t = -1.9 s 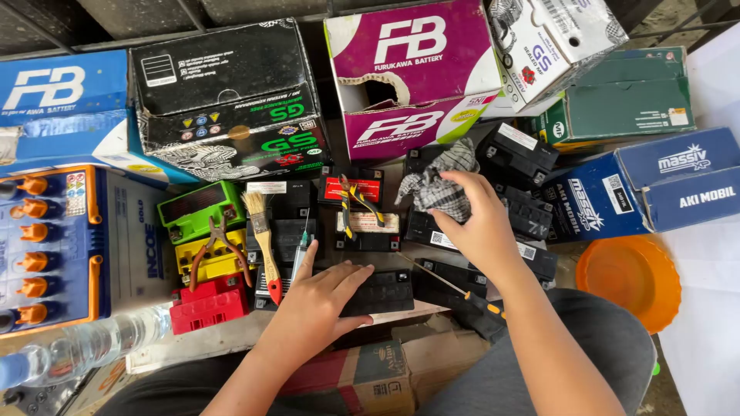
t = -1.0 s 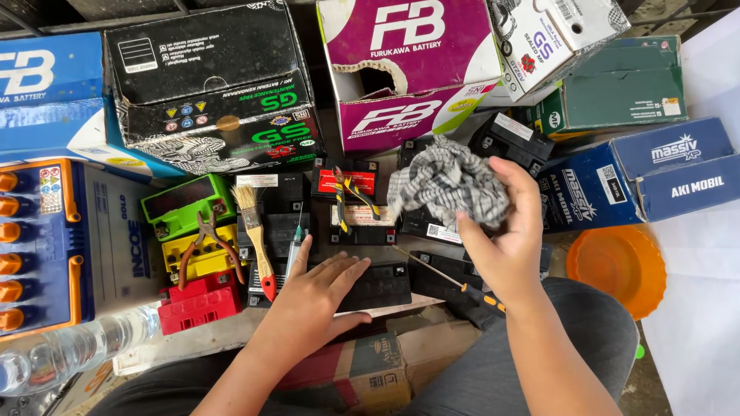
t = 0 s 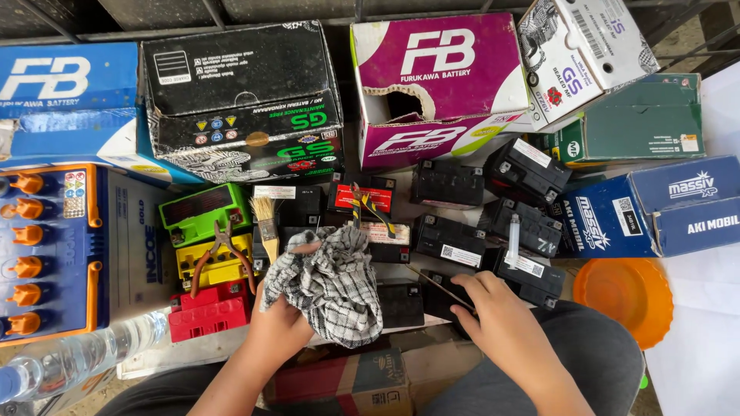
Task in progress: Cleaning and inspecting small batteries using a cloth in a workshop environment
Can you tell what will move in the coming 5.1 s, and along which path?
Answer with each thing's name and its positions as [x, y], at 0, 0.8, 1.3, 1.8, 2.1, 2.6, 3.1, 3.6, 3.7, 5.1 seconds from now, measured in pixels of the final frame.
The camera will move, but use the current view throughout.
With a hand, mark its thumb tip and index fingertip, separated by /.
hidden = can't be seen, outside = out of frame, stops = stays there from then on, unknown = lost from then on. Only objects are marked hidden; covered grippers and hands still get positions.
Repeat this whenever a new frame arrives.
checkered cloth: [327, 287] [337, 284] [346, 284] [350, 285] [349, 286] [351, 287] [352, 287] [351, 285] [352, 285] [328, 273]
black and orange screwdriver: [462, 303] [457, 183] [438, 183] [465, 197] [465, 197] [465, 197] [456, 194] [455, 190] [452, 183] [457, 184]
left hand: [334, 295]/[319, 248] [343, 295]/[331, 247] [347, 292]/[342, 248] [351, 292]/[349, 253] [352, 292]/[348, 254] [355, 292]/[351, 253] [354, 293]/[351, 254] [353, 292]/[351, 254] [355, 293]/[351, 254] [340, 281]/[323, 238]
right hand: [455, 311]/[453, 282] [464, 192]/[458, 181] [449, 188]/[440, 179] [441, 255]/[440, 214] [439, 272]/[435, 222] [444, 242]/[446, 202] [468, 197]/[460, 182] [465, 199]/[457, 189] [463, 192]/[455, 181] [436, 265]/[435, 210]

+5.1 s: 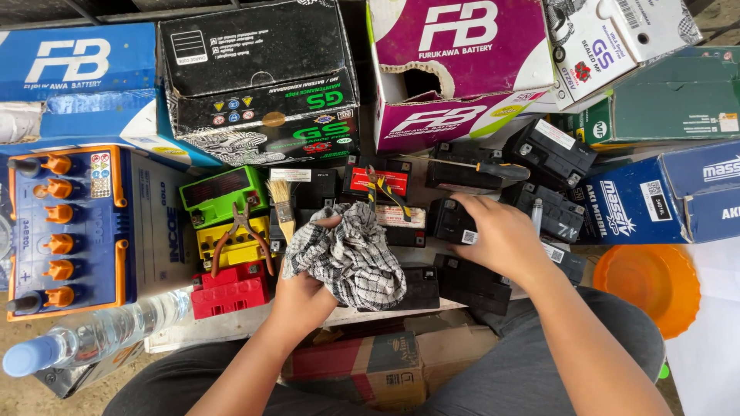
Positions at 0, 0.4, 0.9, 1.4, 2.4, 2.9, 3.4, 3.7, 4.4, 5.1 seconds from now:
checkered cloth: [347, 257] [332, 248] [312, 240] [324, 237] [458, 258] [486, 307] [457, 313] [458, 307] [455, 302] [520, 217]
black battery with white QR label: [465, 224] [476, 231] [395, 319] [392, 311] [395, 310] [395, 310] [398, 308] [400, 305] [399, 290] [400, 289]
left hand: [358, 265]/[341, 222] [348, 262]/[323, 214] [328, 250]/[302, 207] [329, 254]/[322, 228] [383, 323]/[378, 257] [373, 342]/[347, 244] [371, 311]/[366, 253] [347, 307]/[366, 266] [367, 295]/[365, 248] [326, 292]/[313, 213]
right hand: [454, 251]/[453, 195] [471, 259]/[471, 192] [408, 347]/[380, 278] [385, 353]/[377, 278] [440, 254]/[456, 199] [464, 308]/[486, 278] [429, 303]/[422, 259] [428, 300]/[419, 266] [426, 297]/[419, 253] [494, 217]/[515, 171]

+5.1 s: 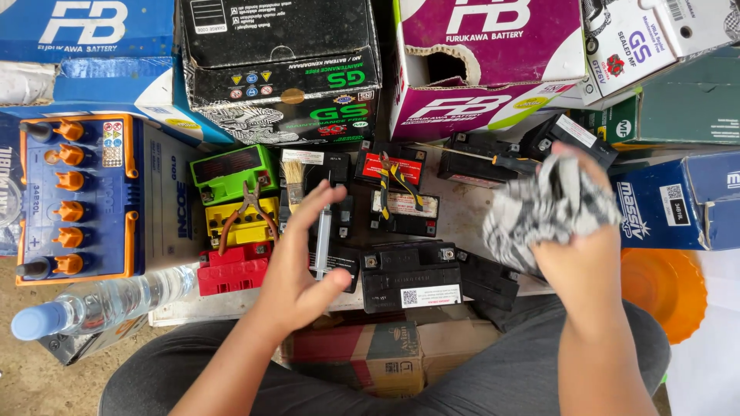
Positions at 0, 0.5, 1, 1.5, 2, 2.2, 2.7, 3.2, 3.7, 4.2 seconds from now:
checkered cloth: [543, 210] [301, 193] [258, 186] [289, 191] [299, 198] [311, 200] [315, 202] [319, 201] [324, 202] [314, 204]
yellow and black pliers: [393, 179] [393, 179] [381, 181] [335, 176] [334, 167] [333, 163] [330, 148] stops
small black battery with worn pale label: [405, 214] [405, 214] [405, 214] [405, 214] [405, 214] [405, 212] [412, 212] [451, 216] [453, 214] [463, 209]
left hand: [345, 274]/[333, 194] [305, 194]/[300, 167] [272, 193]/[270, 166] [306, 204]/[303, 173] [320, 212]/[317, 181] [330, 215]/[332, 187] [332, 220]/[334, 193] [336, 221]/[339, 193] [335, 221]/[338, 192] [332, 218]/[334, 189]
right hand: [515, 209]/[542, 162] [377, 185]/[366, 114] [405, 185]/[396, 161] [351, 167]/[338, 151] [434, 230]/[430, 197] [431, 236]/[428, 187] [442, 234]/[431, 192] [483, 244]/[479, 201] [452, 241]/[435, 197] [463, 234]/[455, 187]

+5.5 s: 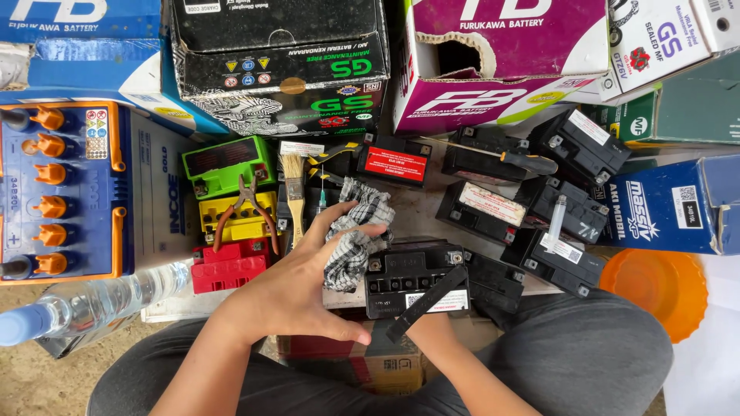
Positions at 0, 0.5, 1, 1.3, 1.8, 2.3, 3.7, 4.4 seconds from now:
checkered cloth: [356, 231] [364, 231] [363, 226] [362, 221] [361, 213] [357, 202] [354, 205] [351, 204]
black battery with white QR label: [416, 280] [418, 278] [417, 267] [417, 255] [415, 246] [412, 231] [407, 235] [406, 231]
black battery cap strip: [427, 304] [427, 302] [425, 291] [426, 279] [425, 267] [422, 248] [397, 253] [375, 230]
left hand: [366, 344]/[383, 230] [373, 319]/[387, 246] [373, 311]/[379, 235] [385, 301]/[379, 223] [380, 286]/[380, 210] [370, 279]/[371, 200] [366, 276]/[375, 195] [376, 278]/[373, 194]
right hand: [360, 258]/[363, 258] [376, 245]/[378, 243] [374, 249]/[375, 245] [372, 251]/[373, 246] [372, 251]/[372, 244] [347, 247]/[347, 236] [393, 247]/[401, 233] [411, 237]/[401, 229]

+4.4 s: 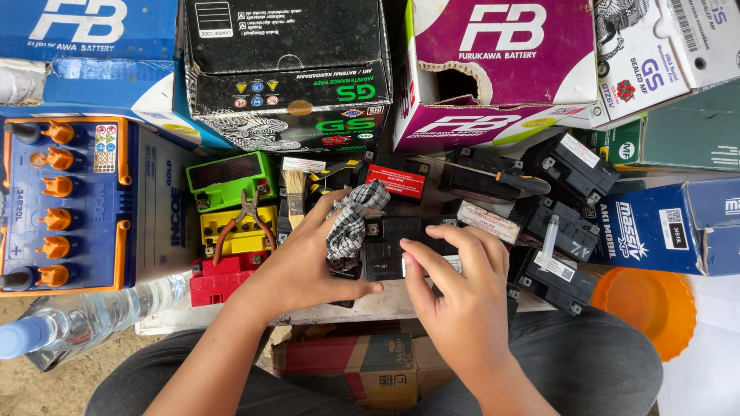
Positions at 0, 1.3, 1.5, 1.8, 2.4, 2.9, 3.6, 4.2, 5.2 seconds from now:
small black battery with worn pale label: [486, 224] [486, 222] [502, 229] [497, 315] [435, 346] [395, 307] [391, 294] [409, 296] [409, 296]
black battery cap strip: [399, 250] [412, 248] [412, 247] [411, 249] [411, 255] [413, 253] [412, 253] [412, 255] [414, 247]
left hand: [378, 292]/[377, 209] [378, 252]/[378, 213] [378, 252]/[378, 212] [375, 251]/[375, 209] [374, 248]/[378, 216] [375, 247]/[378, 214] [374, 246]/[375, 212] [374, 247]/[374, 214] [381, 248]/[375, 211]
right hand: [414, 252]/[405, 244] [465, 251]/[482, 197] [496, 265]/[516, 203] [499, 344]/[509, 281] [450, 403]/[428, 323] [407, 338]/[382, 276] [405, 301]/[381, 267] [412, 291]/[461, 206] [421, 283]/[429, 212]

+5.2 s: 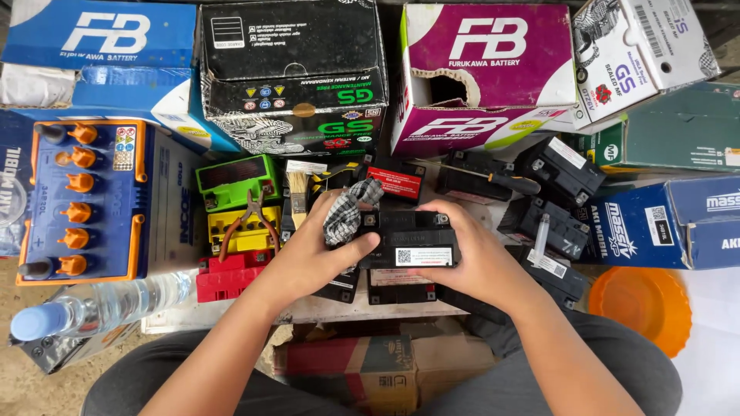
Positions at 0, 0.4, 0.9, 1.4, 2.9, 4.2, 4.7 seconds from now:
right hand: [415, 274]/[422, 206] [416, 275]/[421, 206] [418, 276]/[426, 210] [417, 273]/[427, 208] [421, 278]/[427, 210] [441, 237]/[424, 189] [439, 226]/[426, 194]

